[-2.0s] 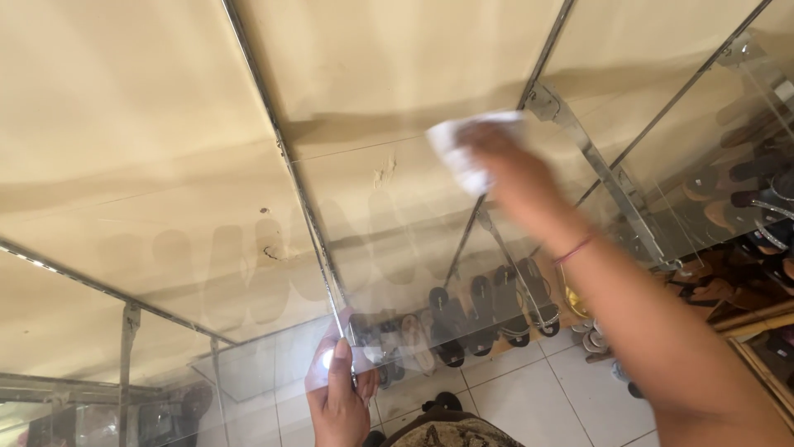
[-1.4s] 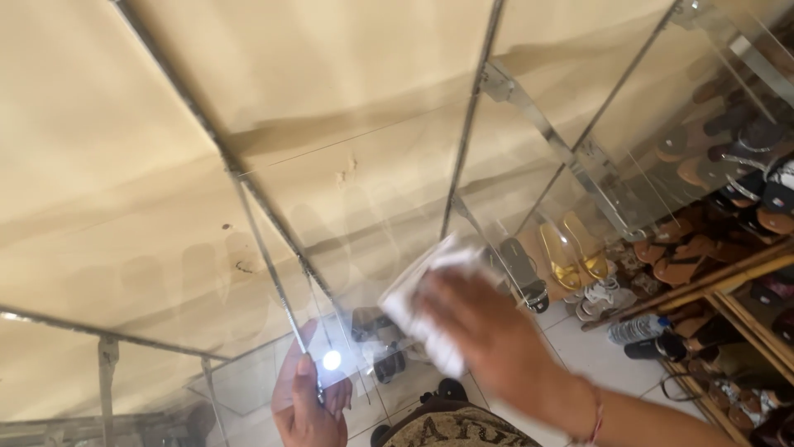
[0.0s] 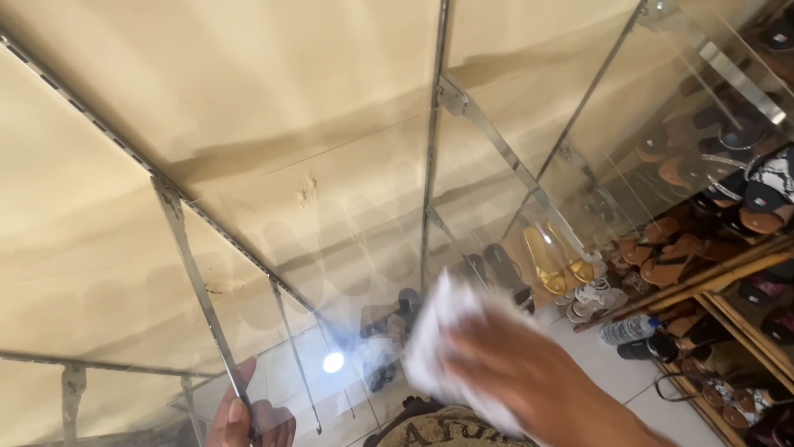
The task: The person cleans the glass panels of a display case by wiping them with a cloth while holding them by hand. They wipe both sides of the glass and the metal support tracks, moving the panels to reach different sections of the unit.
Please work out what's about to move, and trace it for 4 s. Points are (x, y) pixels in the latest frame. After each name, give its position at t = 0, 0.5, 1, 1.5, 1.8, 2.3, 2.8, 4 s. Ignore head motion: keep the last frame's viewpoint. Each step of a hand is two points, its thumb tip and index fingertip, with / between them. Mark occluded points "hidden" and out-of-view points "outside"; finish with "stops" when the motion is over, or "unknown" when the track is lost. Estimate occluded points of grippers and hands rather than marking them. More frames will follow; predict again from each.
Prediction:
white cloth: (453, 341) (483, 233) (457, 151) (516, 249) (460, 158) (503, 217) (493, 203) (438, 292)
left hand: (234, 406)/(254, 366) (232, 402)/(250, 365) (230, 406)/(250, 368) (230, 415)/(248, 373) (232, 411)/(250, 373) (235, 402)/(254, 364) (241, 400)/(260, 365) (243, 390)/(258, 353)
right hand: (467, 366)/(440, 357) (502, 239)/(482, 228) (473, 160)/(460, 144) (530, 254)/(512, 236) (472, 161)/(456, 146) (520, 224)/(499, 209) (510, 209)/(493, 193) (459, 311)/(434, 291)

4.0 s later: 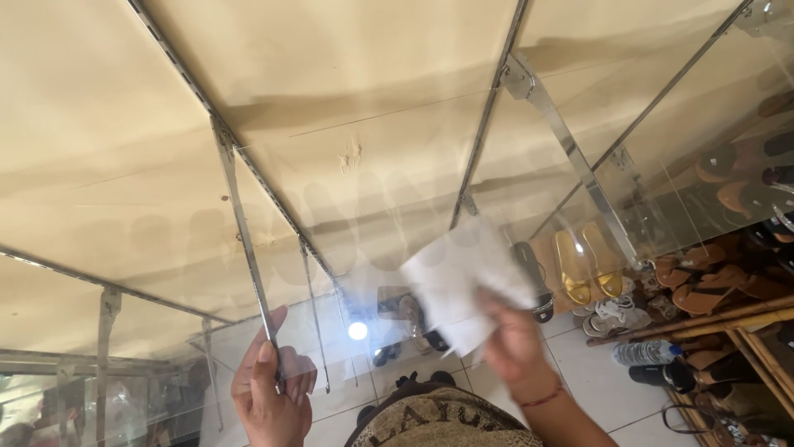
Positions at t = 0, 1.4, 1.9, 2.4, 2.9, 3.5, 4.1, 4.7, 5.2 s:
white cloth: (465, 281) (449, 195) (437, 159) (410, 175) (449, 263) (326, 328) (337, 327) (321, 307) (341, 180)
right hand: (485, 302)/(462, 279) (463, 207)/(457, 176) (453, 166)/(440, 145) (425, 186)/(416, 159) (467, 271)/(450, 250) (341, 343)/(323, 312) (349, 341)/(329, 314) (322, 314)/(313, 284) (351, 197)/(343, 172)

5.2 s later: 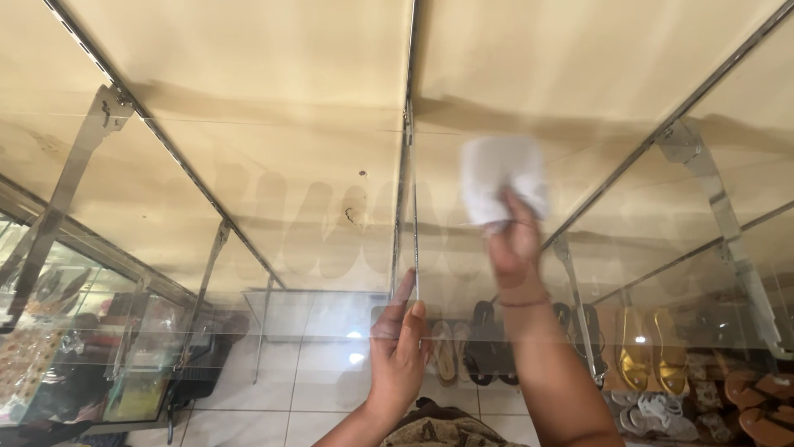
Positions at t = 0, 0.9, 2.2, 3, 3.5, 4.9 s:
white cloth: (504, 180) (568, 181) (593, 297) (484, 249) (553, 201) (688, 336)
left hand: (421, 308)/(414, 275) (411, 306)/(408, 275) (419, 314)/(415, 278) (416, 313)/(414, 279) (407, 316)/(405, 283) (398, 314)/(397, 281)
right hand: (508, 198)/(507, 174) (574, 193)/(580, 169) (595, 312)/(586, 278) (492, 268)/(477, 243) (559, 210)/(551, 186) (695, 351)/(697, 318)

